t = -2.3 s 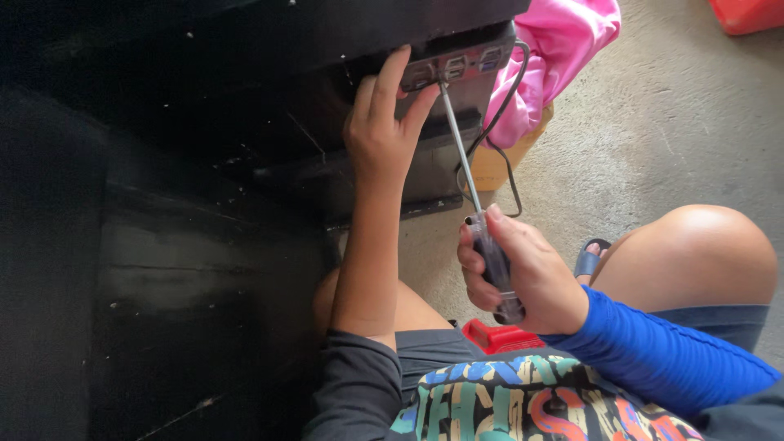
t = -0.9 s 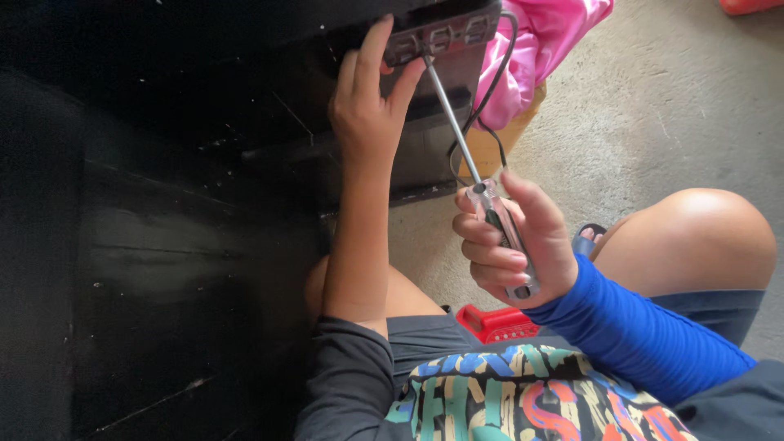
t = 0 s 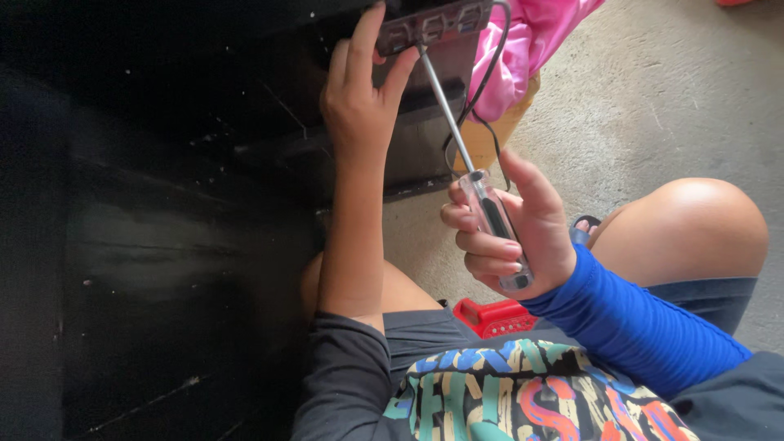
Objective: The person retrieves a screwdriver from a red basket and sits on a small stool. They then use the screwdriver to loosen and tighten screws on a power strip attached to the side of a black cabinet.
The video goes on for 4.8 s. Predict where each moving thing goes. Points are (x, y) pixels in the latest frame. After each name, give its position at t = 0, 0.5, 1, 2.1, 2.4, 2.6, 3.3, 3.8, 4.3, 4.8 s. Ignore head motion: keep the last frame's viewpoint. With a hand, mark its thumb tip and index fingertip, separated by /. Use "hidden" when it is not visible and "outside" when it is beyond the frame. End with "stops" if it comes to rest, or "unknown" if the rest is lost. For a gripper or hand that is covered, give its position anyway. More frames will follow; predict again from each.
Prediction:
clear-handled screwdriver: (475, 184) (461, 189) (471, 185) (474, 186) (479, 197) (490, 185) (517, 3) stops
left hand: (418, 49)/(377, 8) (417, 50)/(375, 9) (417, 49)/(375, 6) (417, 48)/(377, 6) (420, 48)/(375, 7) (421, 47)/(375, 7) (422, 41)/outside (454, 178)/(457, 160) (431, 121)/(438, 111) (434, 116)/(431, 98)
right hand: (504, 161)/(466, 197) (479, 174)/(444, 200) (481, 170)/(458, 193) (479, 188)/(468, 206) (476, 205)/(476, 198) (487, 197)/(498, 190) (473, 29)/outside (473, 27)/outside (468, 28)/outside (478, 31)/outside

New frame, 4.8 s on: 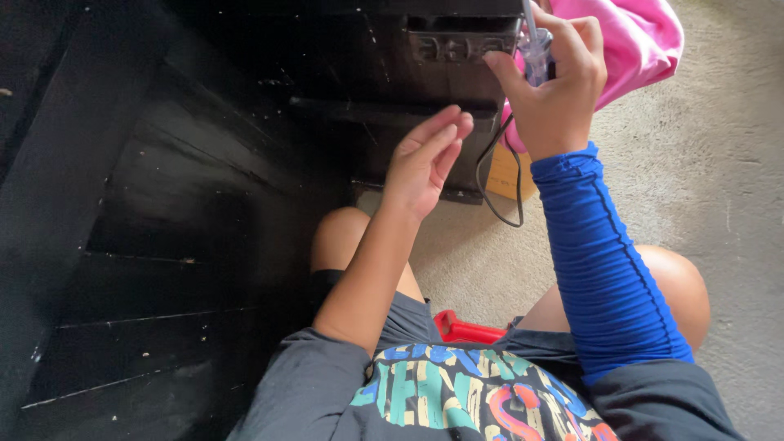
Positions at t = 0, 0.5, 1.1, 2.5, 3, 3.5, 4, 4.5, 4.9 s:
clear-handled screwdriver: (534, 47) (543, 48) (547, 47) (541, 46) (541, 45) (540, 45) (535, 41) (517, 61) (470, 198)
left hand: (448, 128)/(454, 112) (462, 95)/(456, 79) (486, 157)/(492, 151) (477, 64)/(490, 73) (464, 70)/(477, 61) (466, 70)/(478, 63) (470, 63)/(474, 59) (471, 70)/(485, 73) (476, 73)/(485, 75)
right hand: (499, 65)/(529, 18) (504, 65)/(539, 19) (505, 66)/(540, 21) (501, 61)/(532, 19) (502, 59)/(533, 16) (499, 60)/(528, 23) (495, 58)/(524, 24) (483, 60)/(517, 24) (462, 207)/(460, 188)

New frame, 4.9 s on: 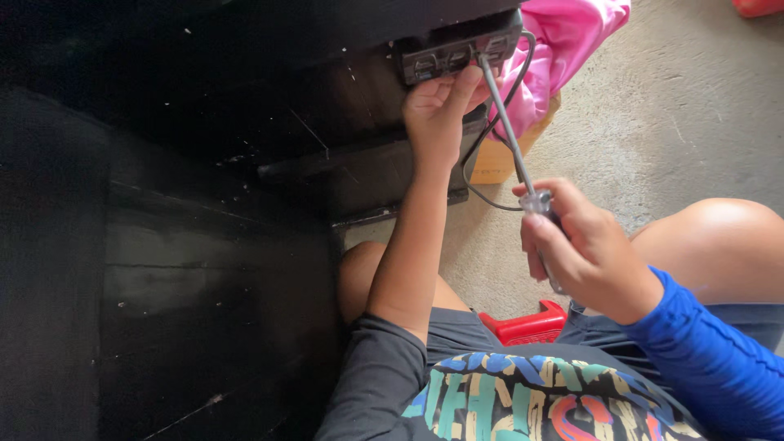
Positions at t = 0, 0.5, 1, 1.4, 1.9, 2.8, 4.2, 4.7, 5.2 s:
clear-handled screwdriver: (535, 203) (538, 209) (545, 205) (546, 205) (528, 213) (524, 215) (535, 214) (524, 215) (532, 214)
left hand: (471, 74)/(478, 73) (472, 74)/(479, 69) (470, 72)/(481, 69) (469, 74)/(478, 73) (476, 86)/(503, 86) (475, 82)/(497, 87) (416, 51)/(475, 81) (411, 61)/(495, 65) (420, 51)/(492, 63)
right hand: (533, 215)/(517, 196) (533, 224)/(517, 204) (538, 221)/(522, 200) (534, 220)/(544, 180) (531, 215)/(496, 204) (526, 260)/(529, 247) (538, 271)/(561, 205) (539, 263)/(500, 228) (527, 256)/(529, 241)

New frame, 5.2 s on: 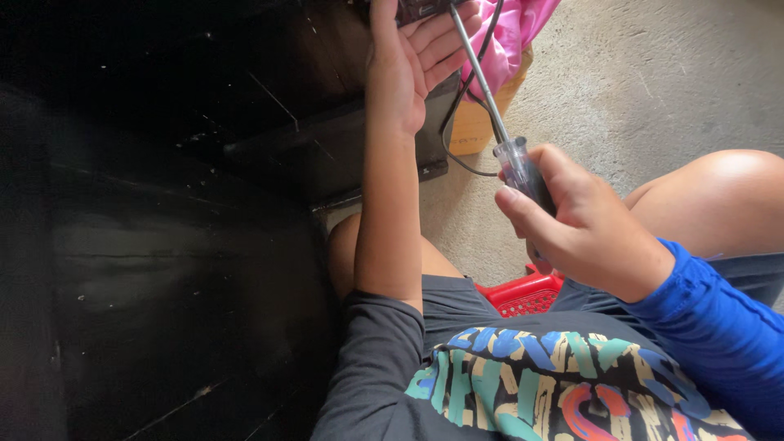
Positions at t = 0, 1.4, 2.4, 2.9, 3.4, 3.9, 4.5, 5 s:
clear-handled screwdriver: (510, 153) (513, 150) (509, 147) (505, 149) (504, 151) (509, 140) (494, 152) (517, 138)
black power strip: (423, 5) outside (425, 2) (423, 5) (424, 3) outside outside outside
left hand: outside/(456, 4) outside/(456, 7) outside/(455, 14) outside/(458, 11) outside/(456, 12) outside/(457, 9) (452, 36)/(478, 60) (458, 37)/(487, 49)
right hand: (508, 197)/(508, 184) (526, 160)/(504, 179) (528, 136)/(498, 173) (523, 144)/(503, 169) (526, 138)/(492, 173) (534, 129)/(496, 167) (509, 153)/(490, 175) (552, 159)/(497, 198)

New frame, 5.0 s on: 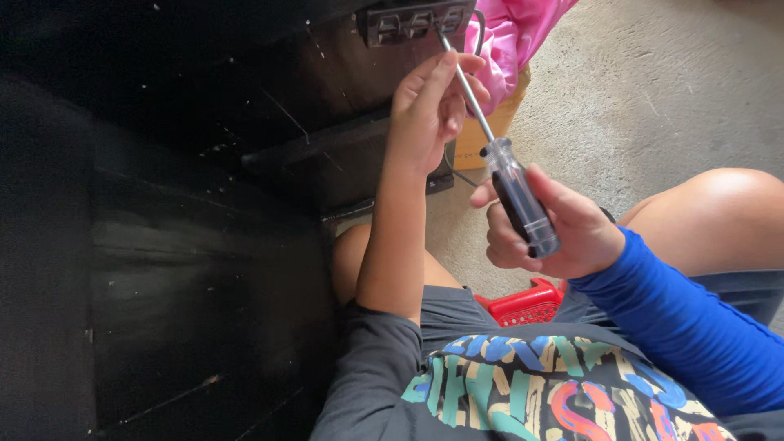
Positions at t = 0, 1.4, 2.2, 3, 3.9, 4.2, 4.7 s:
clear-handled screwdriver: (496, 152) (482, 161) (483, 158) (475, 154) (479, 152) (469, 155) (491, 141)
left hand: (449, 63)/(476, 73) (447, 56)/(470, 81) (445, 52)/(471, 70) (470, 207)/(530, 220) (503, 212)/(526, 231) (508, 215)/(497, 234) (507, 200)/(548, 229)
right hand: (528, 170)/(479, 205) (476, 189)/(468, 192) (487, 203)/(513, 225) (480, 173)/(479, 194) (470, 163)/(471, 187) (460, 167)/(464, 185) (478, 137)/(481, 175)

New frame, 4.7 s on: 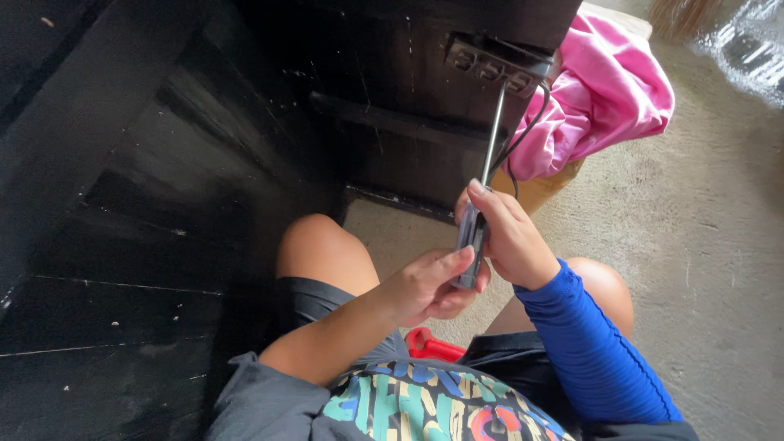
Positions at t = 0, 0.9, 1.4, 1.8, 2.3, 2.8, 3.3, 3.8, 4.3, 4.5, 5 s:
clear-handled screwdriver: (480, 196) (472, 191) (471, 191) (475, 191) (469, 194) (474, 193) (476, 194) (466, 191) (457, 192) (472, 198) (466, 200)
black power strip: (494, 69) (494, 69) (494, 69) (494, 69) (494, 69) (494, 69) (494, 69) (494, 69) (494, 69) (492, 76) (487, 83)
left hand: (460, 245)/(479, 289) (457, 239)/(466, 279) (435, 228)/(459, 278) (468, 244)/(468, 282) (447, 247)/(466, 290) (468, 261)/(458, 292) (467, 254)/(466, 287) (433, 237)/(453, 285) (424, 122)/(422, 161) (453, 55)/(461, 87) (459, 58)/(487, 99)
right hand: (475, 188)/(462, 220) (455, 190)/(457, 205) (453, 186)/(456, 207) (468, 189)/(457, 209) (448, 200)/(455, 212) (453, 207)/(455, 220) (475, 219)/(458, 220) (448, 218)/(452, 237) (445, 209)/(434, 223) (466, 211)/(446, 217) (468, 198)/(445, 213)

